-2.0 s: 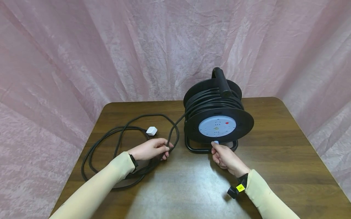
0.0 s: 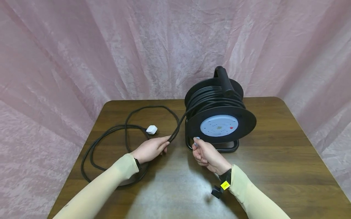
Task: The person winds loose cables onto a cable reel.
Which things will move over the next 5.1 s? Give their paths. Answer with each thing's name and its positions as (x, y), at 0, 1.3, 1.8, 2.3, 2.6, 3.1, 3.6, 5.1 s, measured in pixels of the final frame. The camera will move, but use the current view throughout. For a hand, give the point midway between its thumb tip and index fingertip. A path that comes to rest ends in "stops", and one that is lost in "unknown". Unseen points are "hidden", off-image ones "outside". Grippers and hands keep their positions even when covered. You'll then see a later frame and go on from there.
black cable with white plug: (169, 140) (170, 133) (170, 132) (170, 132) (171, 132) (171, 132) (169, 132) (167, 129)
left hand: (170, 140) (172, 131) (172, 130) (172, 130) (171, 134) (171, 132) (169, 132) (167, 130)
right hand: (192, 144) (186, 133) (193, 126) (201, 123) (207, 121) (215, 119) (225, 120) (243, 128)

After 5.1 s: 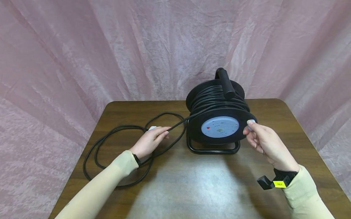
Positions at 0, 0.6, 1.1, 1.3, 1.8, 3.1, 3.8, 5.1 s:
black cable with white plug: (168, 130) (171, 129) (170, 129) (171, 129) (171, 129) (173, 128) (171, 127) (175, 119)
left hand: (168, 130) (171, 129) (171, 129) (171, 129) (171, 129) (173, 127) (172, 125) (175, 118)
right hand: (244, 129) (244, 133) (242, 139) (241, 140) (237, 141) (226, 148) (222, 149) (214, 150)

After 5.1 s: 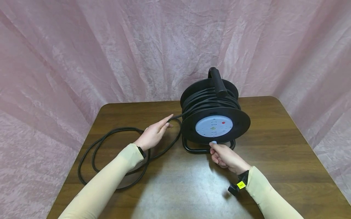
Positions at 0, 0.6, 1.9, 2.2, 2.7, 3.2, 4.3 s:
black cable with white plug: (169, 120) (168, 119) (171, 125) (171, 122) (170, 120) (175, 125) (171, 134)
left hand: (169, 119) (168, 118) (171, 124) (171, 122) (172, 121) (176, 129) (172, 137)
right hand: (209, 149) (202, 149) (191, 147) (185, 145) (181, 138) (184, 130) (202, 121)

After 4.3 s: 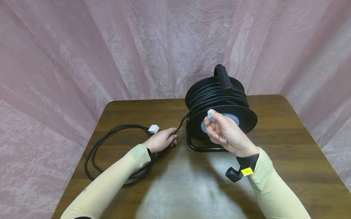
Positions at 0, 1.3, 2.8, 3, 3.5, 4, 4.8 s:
left hand: (176, 135) (174, 131) (176, 130) (175, 132) (176, 131) (175, 128) (174, 128)
right hand: (207, 119) (228, 119) (244, 130) (244, 133) (241, 136) (235, 139) (232, 144)

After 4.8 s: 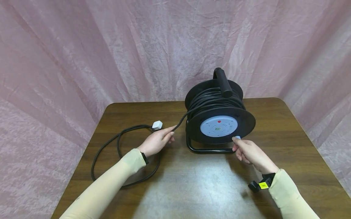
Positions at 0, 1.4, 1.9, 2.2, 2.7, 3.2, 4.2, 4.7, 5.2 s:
left hand: (174, 129) (174, 132) (176, 136) (178, 133) (175, 141) (177, 137) (176, 134) (175, 130) (175, 128)
right hand: (231, 146) (213, 150) (201, 149) (197, 148) (187, 143) (187, 131) (233, 121) (243, 130) (234, 142)

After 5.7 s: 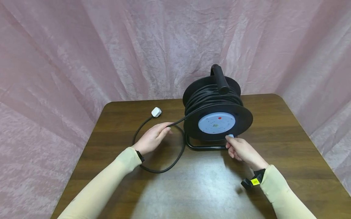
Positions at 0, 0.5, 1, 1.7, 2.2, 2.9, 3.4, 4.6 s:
black cable with white plug: (169, 126) (168, 126) (167, 122) (177, 129) (176, 134) (167, 127) (160, 124) (162, 129)
left hand: (170, 126) (168, 127) (169, 126) (177, 132) (176, 135) (168, 129) (163, 124) (165, 128)
right hand: (224, 144) (204, 147) (189, 143) (182, 135) (187, 124) (214, 115) (232, 116) (225, 143)

